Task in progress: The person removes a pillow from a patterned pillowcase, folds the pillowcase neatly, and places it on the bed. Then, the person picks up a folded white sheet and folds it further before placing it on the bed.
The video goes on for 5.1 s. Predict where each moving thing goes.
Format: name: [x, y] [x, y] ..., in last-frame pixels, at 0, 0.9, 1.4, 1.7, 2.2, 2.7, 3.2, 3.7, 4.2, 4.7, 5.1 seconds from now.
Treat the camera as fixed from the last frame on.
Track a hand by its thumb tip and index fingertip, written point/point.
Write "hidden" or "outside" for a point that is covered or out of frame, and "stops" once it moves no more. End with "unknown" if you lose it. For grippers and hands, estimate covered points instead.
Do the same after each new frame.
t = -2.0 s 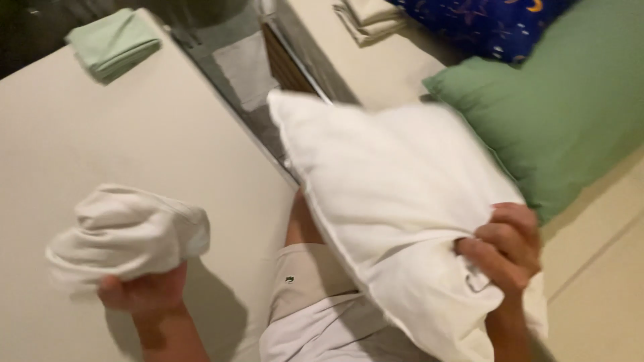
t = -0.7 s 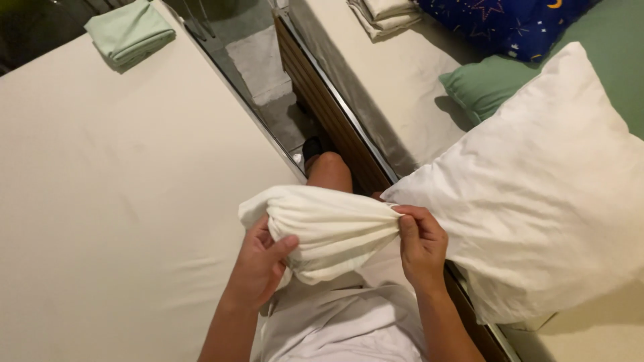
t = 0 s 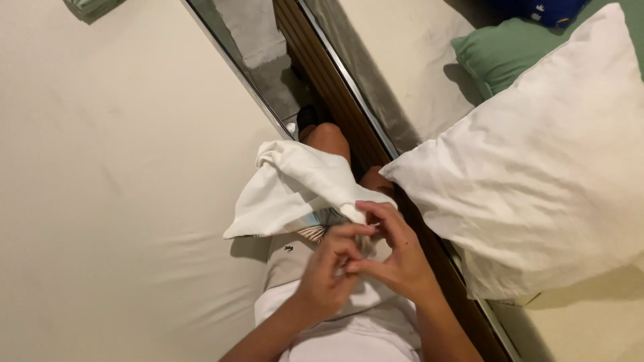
feather-patterned pillowcase: [302, 193] [330, 194] [326, 206] [347, 196] [327, 217] [338, 209] [352, 197] [316, 206] [268, 223] [285, 207] [288, 216]
left hand: [365, 260]/[358, 261] [306, 227]/[314, 208] [188, 212]/[193, 212] [275, 229]/[272, 227] [356, 216]/[350, 224] [314, 208]/[323, 198] [242, 267]/[218, 264] [266, 264]/[262, 260] [186, 232]/[177, 236] [158, 222]/[151, 219] [167, 230]/[164, 217]
right hand: [338, 270]/[355, 203] [397, 219]/[399, 196] [447, 196]/[428, 186] [447, 191]/[416, 178] [389, 253]/[361, 241] [437, 215]/[394, 200] [438, 262]/[409, 222] [392, 212]/[397, 195] [353, 232]/[336, 210] [398, 206]/[421, 211] [398, 273]/[393, 250]

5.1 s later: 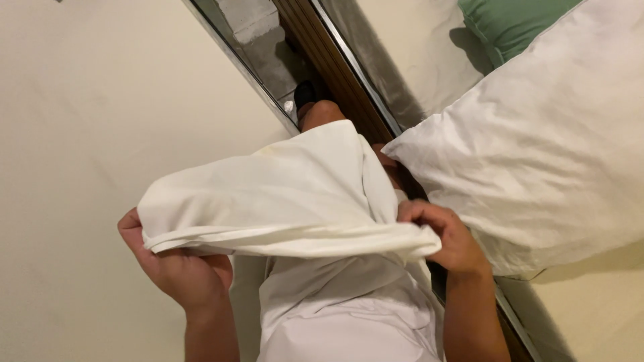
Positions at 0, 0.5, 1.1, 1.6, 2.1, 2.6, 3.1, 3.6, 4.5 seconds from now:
feather-patterned pillowcase: [287, 201] [277, 213] [309, 182] [289, 132] [286, 162] [288, 147] [229, 132] [281, 189] [273, 148]
left hand: [160, 222]/[155, 209] [147, 221]/[142, 213] [165, 187]/[177, 202] [130, 192]/[143, 224] [224, 231]/[216, 228] [215, 214]/[206, 216] [58, 268]/outside [180, 280]/[178, 270] [179, 158]/[171, 148]
right hand: [404, 254]/[398, 231] [407, 269]/[410, 259] [429, 163]/[445, 173] [423, 149]/[440, 154] [369, 235]/[372, 223] [400, 179]/[392, 167] [404, 151]/[439, 105] [418, 234]/[408, 234] [353, 82]/[355, 77]

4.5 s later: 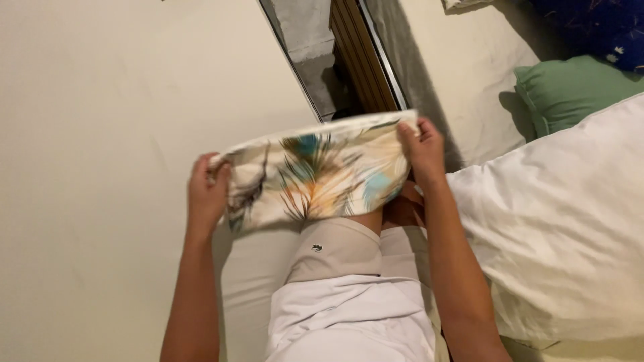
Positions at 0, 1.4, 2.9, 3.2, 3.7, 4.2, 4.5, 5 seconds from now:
feather-patterned pillowcase: [317, 173] [308, 187] stops
left hand: [229, 167]/[222, 156] [231, 214]/[229, 214] [243, 224]/[234, 217] [242, 225]/[236, 218] [241, 223]/[240, 218] [245, 221]/[238, 221] [241, 222]/[239, 219] [237, 229]/[236, 228]
right hand: [403, 126]/[405, 121] [257, 243]/[260, 230] [248, 221]/[249, 218] [248, 219]/[249, 219] [248, 216]/[249, 221] [246, 219]/[246, 222] [247, 220]/[247, 222] [241, 212]/[238, 209]

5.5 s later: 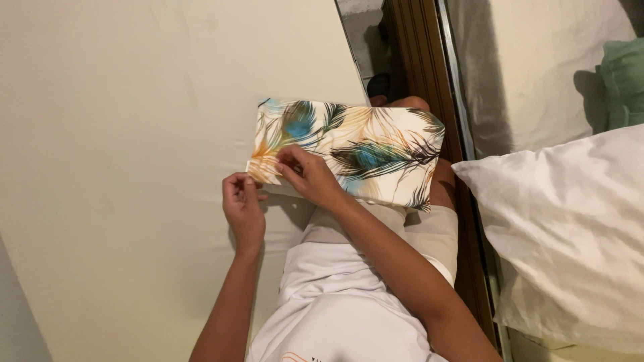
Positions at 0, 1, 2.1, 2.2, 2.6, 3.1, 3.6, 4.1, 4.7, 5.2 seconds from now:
feather-patterned pillowcase: [348, 151] [355, 148] [352, 147] [358, 149] [360, 167] [408, 193] [462, 217] [393, 171] [392, 167] [392, 162]
left hand: [247, 179]/[248, 175] [399, 201]/[402, 184] [411, 206]/[422, 191] [410, 207]/[425, 182] [424, 206]/[431, 185] [384, 213]/[376, 194] [390, 271]/[386, 255] [351, 191]/[342, 175] [354, 184]/[346, 156] [378, 212]/[384, 175]
right hand: [278, 167]/[277, 159] [446, 190]/[444, 188] [432, 191]/[433, 183] [439, 188]/[447, 182] [443, 203]/[476, 180] [488, 205]/[481, 181] [584, 338]/[554, 294] [437, 208]/[430, 205] [431, 193]/[442, 178] [390, 204]/[405, 165]

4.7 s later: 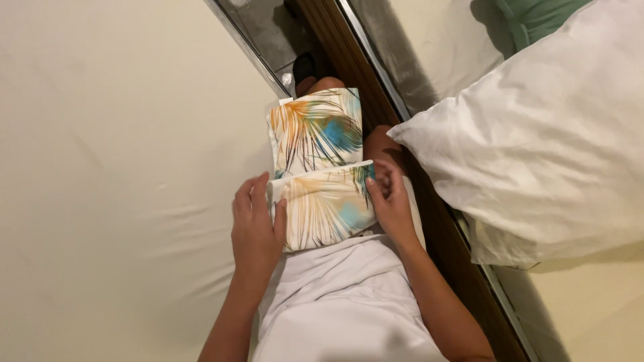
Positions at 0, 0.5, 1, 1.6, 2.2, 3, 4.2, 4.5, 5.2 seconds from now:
feather-patterned pillowcase: [320, 169] [319, 164] [322, 168] [332, 199] [331, 206] [322, 187] [319, 184] [318, 186] [297, 183]
left hand: [283, 200]/[266, 174] [318, 218]/[314, 180] [277, 213]/[288, 193] [294, 251]/[300, 220] [293, 248]/[303, 230] [291, 208]/[261, 188] [289, 166]/[282, 144] [272, 166]/[271, 160] [239, 168]/[233, 149]
right hand: [369, 181]/[376, 163] [331, 204]/[335, 163] [372, 197]/[362, 178] [377, 240]/[366, 216] [370, 236]/[359, 223] [376, 169]/[361, 179] [342, 165]/[351, 136] [360, 158]/[356, 151] [348, 162]/[352, 138]

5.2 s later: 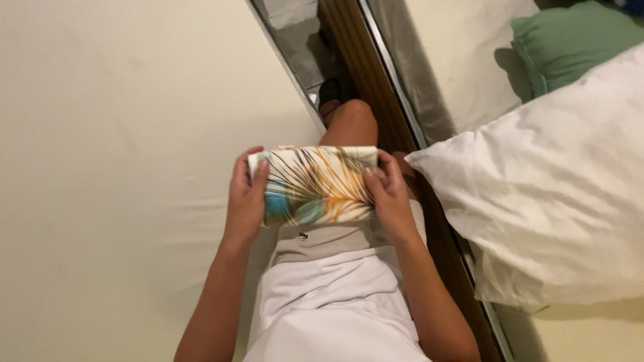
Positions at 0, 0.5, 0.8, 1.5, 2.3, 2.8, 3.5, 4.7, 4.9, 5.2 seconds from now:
feather-patterned pillowcase: [317, 186] [247, 155] [252, 151] [245, 141] [202, 13] [196, 5] [200, 13] [208, 19] stops
left hand: [266, 166]/[262, 148] [203, 149]/[180, 142] [247, 143]/[225, 118] [230, 137]/[218, 133] [182, 5]/[176, 16] [242, 26]/outside [267, 50]/[241, 12] [275, 73]/[271, 51] stops
right hand: [368, 172]/[374, 151] [289, 171]/[289, 138] [287, 169]/[284, 151] [301, 134]/[299, 123] [268, 124]/[270, 98] [270, 128]/[272, 101] [269, 127]/[270, 101] outside outside [410, 12]/[414, 19]

